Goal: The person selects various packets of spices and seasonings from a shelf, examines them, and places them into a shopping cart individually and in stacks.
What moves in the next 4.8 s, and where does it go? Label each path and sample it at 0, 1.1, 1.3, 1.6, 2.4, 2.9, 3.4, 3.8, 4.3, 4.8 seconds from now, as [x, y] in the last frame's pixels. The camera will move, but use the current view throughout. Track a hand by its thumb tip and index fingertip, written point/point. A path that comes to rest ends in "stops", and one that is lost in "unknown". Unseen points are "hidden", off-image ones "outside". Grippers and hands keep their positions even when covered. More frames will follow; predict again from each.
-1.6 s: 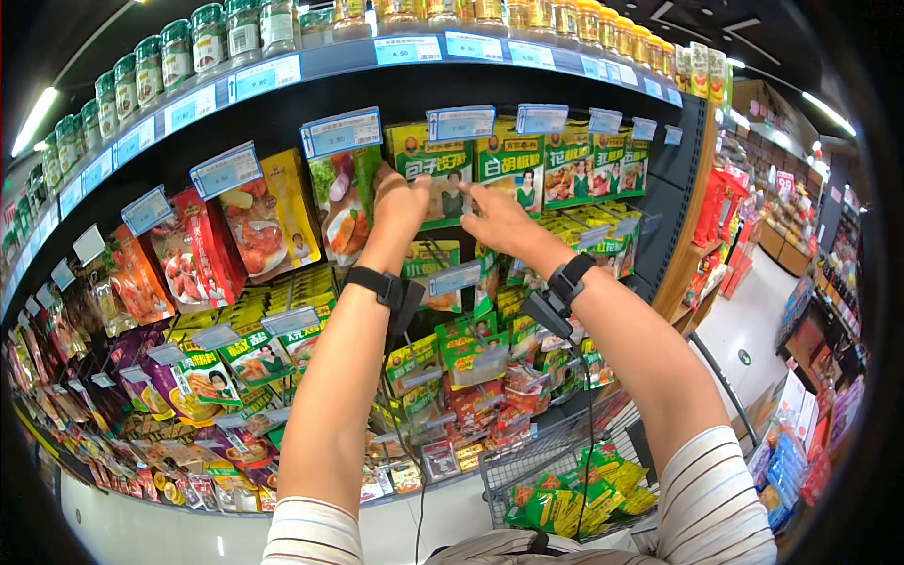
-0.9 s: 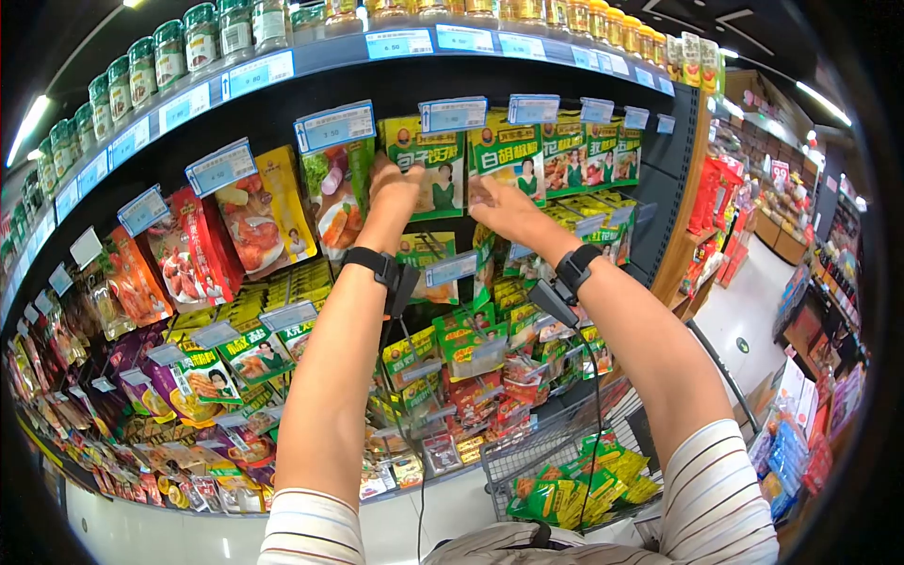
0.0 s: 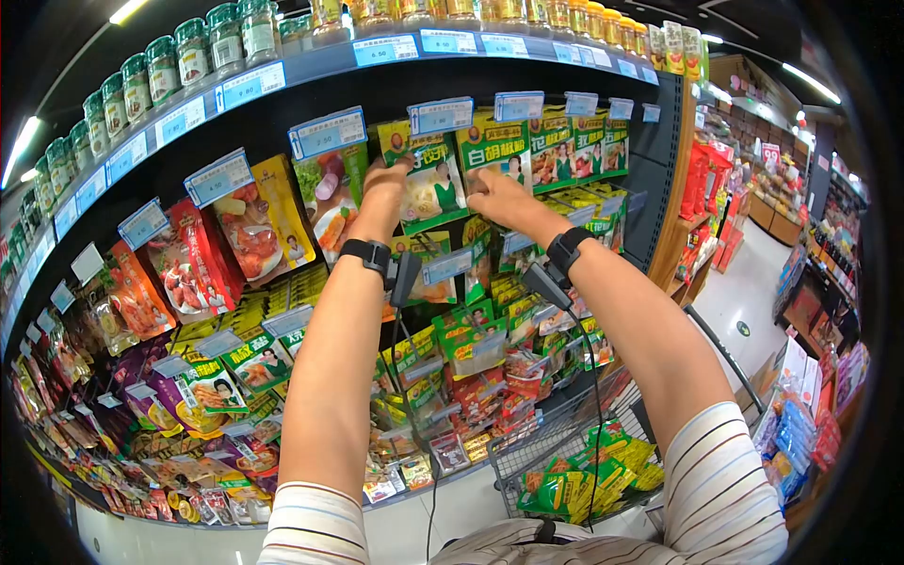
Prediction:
stack of green and yellow dumpling seasoning packets: [427, 175] [442, 183] [440, 183] [442, 177] [502, 258] [590, 423] [608, 415] [595, 430] [578, 434] [572, 435]
left hand: [413, 152]/[399, 153] [410, 150]/[414, 152] [405, 149]/[412, 152] [402, 147]/[415, 152] [479, 229]/[484, 225] [593, 391]/[591, 384] [551, 418]/[547, 421] [493, 468]/[492, 473] [486, 480]/[485, 486] [481, 485]/[481, 492]
right hand: [469, 198]/[470, 176] [496, 151]/[483, 169] [498, 152]/[480, 162] [504, 162]/[492, 172] [567, 209]/[536, 225] [614, 396]/[602, 404] [626, 404]/[628, 404] [604, 429]/[608, 425] [587, 430]/[586, 437] [583, 425]/[582, 432]

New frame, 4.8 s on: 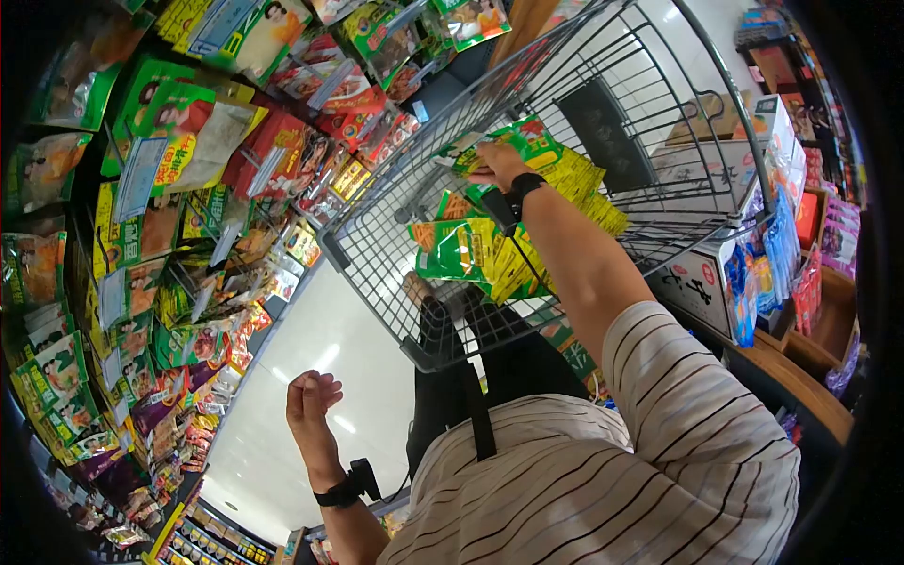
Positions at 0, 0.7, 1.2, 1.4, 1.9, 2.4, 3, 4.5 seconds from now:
stack of green and yellow dumpling seasoning packets: [463, 158] [411, 218] [386, 223] stops
left hand: [308, 380]/[318, 376] [298, 388]/[308, 383] [295, 396]/[305, 392] [293, 396]/[304, 392] [289, 395]/[300, 389] [270, 393]/[279, 384] unknown
right hand: [477, 146]/[479, 153] [401, 220]/[409, 234] [381, 243]/[388, 243] [373, 245]/[380, 242] [355, 261]/[381, 230] [354, 262]/[367, 260] [315, 313]/[316, 304] [467, 327]/[461, 312]

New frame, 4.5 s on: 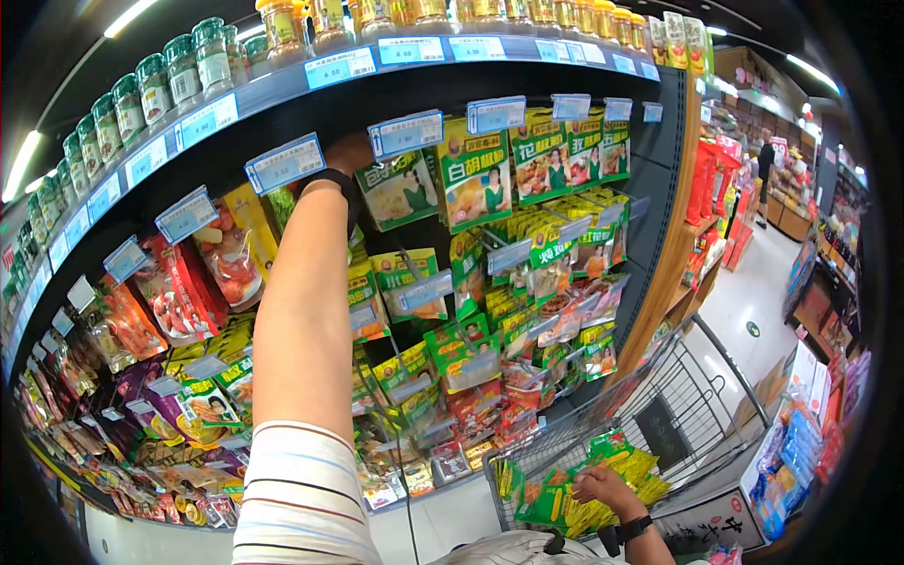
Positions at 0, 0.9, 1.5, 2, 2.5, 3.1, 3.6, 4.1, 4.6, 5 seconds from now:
left hand: [379, 133]/[364, 116] [374, 128]/[364, 115] [377, 139]/[370, 128] [379, 142]/[374, 130] [378, 152]/[364, 132] [400, 189]/[380, 171] [404, 193]/[380, 164] [396, 181]/[371, 169] [394, 169]/[366, 171] [387, 170]/[361, 170]
right hand: [582, 479]/[576, 481] [577, 498]/[572, 503] [567, 494]/[564, 498] [569, 494]/[565, 496] [575, 497]/[571, 499] [573, 499]/[570, 500] [567, 496]/[565, 499] [563, 497]/[561, 501] stops

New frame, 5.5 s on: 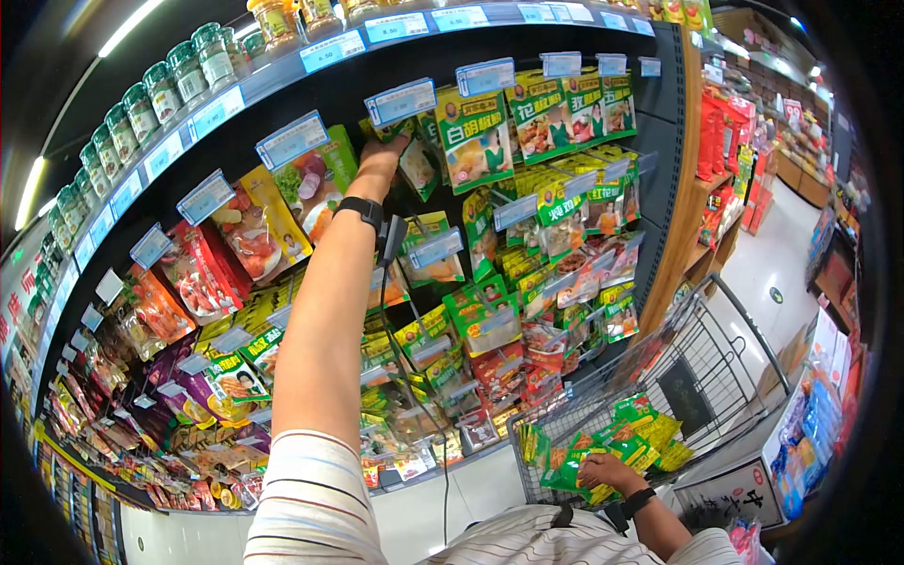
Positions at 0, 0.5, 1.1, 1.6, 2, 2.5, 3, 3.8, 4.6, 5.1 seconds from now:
stack of green and yellow dumpling seasoning packets: [411, 155] [410, 163] [421, 168] [434, 160] [460, 250] [576, 397] [594, 413] [600, 415] [591, 424] [551, 430]
left hand: [404, 133]/[393, 141] [397, 135]/[381, 144] [403, 139]/[407, 141] [397, 133]/[407, 134] [450, 215]/[460, 219] [585, 383]/[583, 380] [606, 399]/[606, 389] [566, 437]/[565, 442] [492, 472]/[489, 479] [456, 465]/[454, 472]
right hand: [582, 467]/[579, 471] [585, 469]/[583, 476] [583, 471]/[580, 473] [585, 470]/[582, 476] [597, 460]/[594, 458] [631, 361]/[620, 354] [622, 404]/[620, 402] [626, 415]/[624, 419] [600, 422]/[607, 424] [551, 432]/[557, 431]

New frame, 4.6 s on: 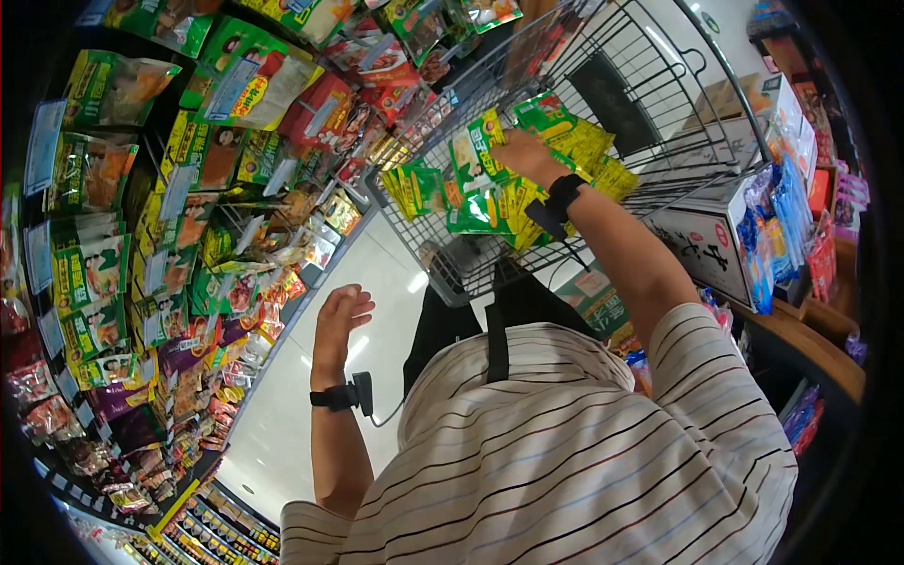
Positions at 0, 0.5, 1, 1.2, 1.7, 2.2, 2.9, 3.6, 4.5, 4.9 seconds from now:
stack of green and yellow dumpling seasoning packets: [480, 153] [430, 164] [436, 173] stops
left hand: [351, 290]/[360, 290] [311, 291]/[321, 292] [307, 284]/[317, 285] [316, 285]/[325, 281] [163, 247]/[182, 220] unknown
right hand: [489, 152]/[503, 151] [431, 172]/[439, 167] [423, 195]/[433, 184] [436, 204]/[442, 193] [444, 184]/[442, 187] [466, 214]/[461, 212] [496, 218]/[491, 215] [467, 216]/[462, 217] [453, 215]/[447, 212] [452, 219]/[448, 218]

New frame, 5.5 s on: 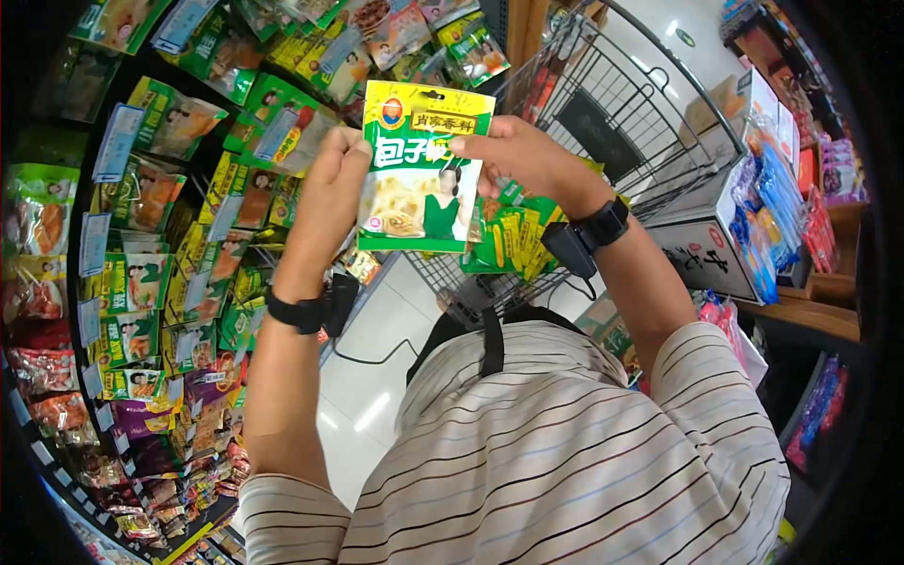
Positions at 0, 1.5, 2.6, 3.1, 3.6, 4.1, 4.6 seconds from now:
green and yellow dumpling seasoning packet: [422, 168] [468, 189] [445, 207] [452, 219] stops
left hand: [361, 145]/[367, 151] [334, 296]/[343, 298] [336, 311]/[344, 314] [270, 254]/[282, 248] unknown
right hand: [457, 143]/[449, 156] [471, 211]/[474, 193] [448, 219]/[440, 205] [457, 210]/[454, 198] [472, 232]/[467, 221] [502, 239]/[495, 227] [463, 204]/[457, 188]

